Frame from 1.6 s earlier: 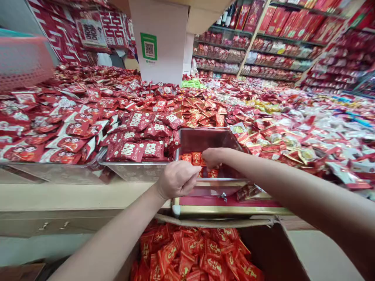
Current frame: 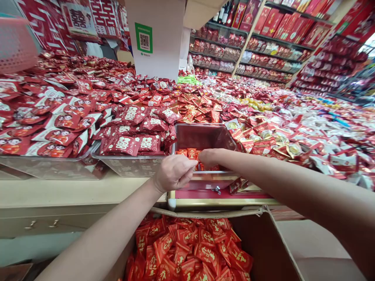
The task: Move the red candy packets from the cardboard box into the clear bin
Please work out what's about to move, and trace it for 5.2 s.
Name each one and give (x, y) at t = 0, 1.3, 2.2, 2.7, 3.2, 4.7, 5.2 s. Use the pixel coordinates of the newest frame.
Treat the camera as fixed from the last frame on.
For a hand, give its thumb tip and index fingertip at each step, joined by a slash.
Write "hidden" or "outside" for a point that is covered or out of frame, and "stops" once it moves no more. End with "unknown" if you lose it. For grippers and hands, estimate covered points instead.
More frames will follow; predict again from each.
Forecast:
left hand: (192, 170)/(198, 165) (204, 206)/(208, 203) (203, 208)/(203, 205) (203, 207)/(203, 206) (202, 209)/(202, 206) (203, 210)/(197, 211) (202, 210)/(196, 211)
right hand: (206, 171)/(203, 167) (185, 161)/(183, 152) (204, 158)/(201, 155) (212, 165)/(208, 161) (210, 167)/(208, 165) unknown

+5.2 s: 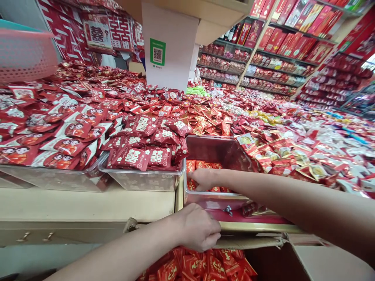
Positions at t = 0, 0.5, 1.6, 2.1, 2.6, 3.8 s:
red candy packet with gold lettering: hidden hidden hidden (200, 279) hidden (189, 258)
left hand: (216, 237)/(209, 237) (216, 237)/(209, 235) outside outside/(212, 266) outside (210, 225)/(209, 230)
right hand: (195, 191)/(191, 181) (191, 180)/(189, 167) outside outside outside unknown

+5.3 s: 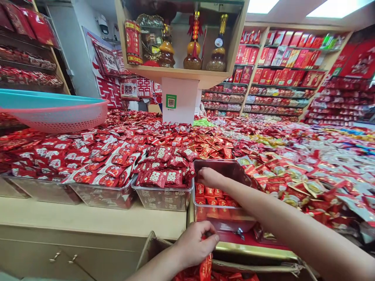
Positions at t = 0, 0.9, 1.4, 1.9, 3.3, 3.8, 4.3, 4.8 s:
red candy packet with gold lettering: (206, 267) (226, 252) (225, 241) (224, 247) hidden hidden hidden hidden
left hand: (218, 237)/(219, 242) (221, 232)/(222, 229) (232, 254)/(227, 222) (230, 244)/(224, 230) (227, 246)/(227, 250) (227, 250)/(228, 250) (227, 249)/(226, 246) (232, 252)/(228, 246)
right hand: (199, 180)/(200, 179) (232, 260)/(231, 267) (239, 249)/(232, 232) (235, 248)/(236, 239) (223, 197)/(220, 191) (217, 187)/(218, 185) unknown

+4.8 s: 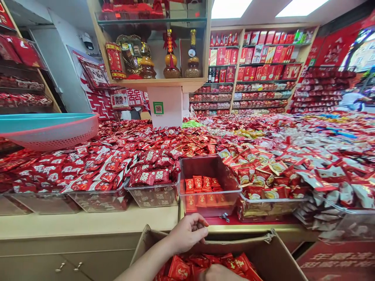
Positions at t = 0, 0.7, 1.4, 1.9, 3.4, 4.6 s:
red candy packet with gold lettering: hidden (206, 224) (211, 220) (209, 222) (188, 188) hidden
left hand: (209, 230)/(208, 228) (213, 239)/(212, 218) (213, 229)/(215, 228) (210, 221)/(210, 221) (210, 234)/(212, 233) (211, 232)/(213, 233)

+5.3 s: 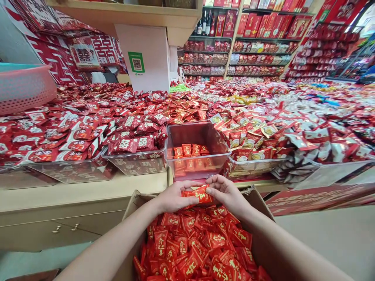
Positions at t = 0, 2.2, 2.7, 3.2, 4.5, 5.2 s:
red candy packet with gold lettering: hidden (195, 192) (188, 187) (198, 137) (183, 150) (181, 151)
left hand: (201, 202)/(205, 186) (199, 197)/(201, 186) (191, 183)/(194, 183) (187, 184)/(196, 186) (197, 189)/(200, 198) (196, 189)/(200, 198)

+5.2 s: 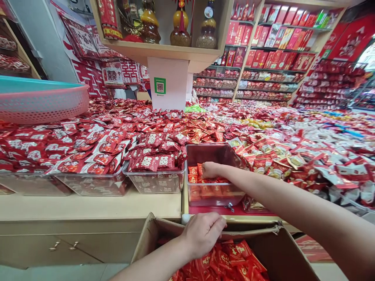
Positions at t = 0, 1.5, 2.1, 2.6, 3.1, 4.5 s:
right hand: (204, 179)/(205, 176) (199, 188)/(196, 184) (195, 189)/(196, 190) (196, 192)/(198, 192) unknown

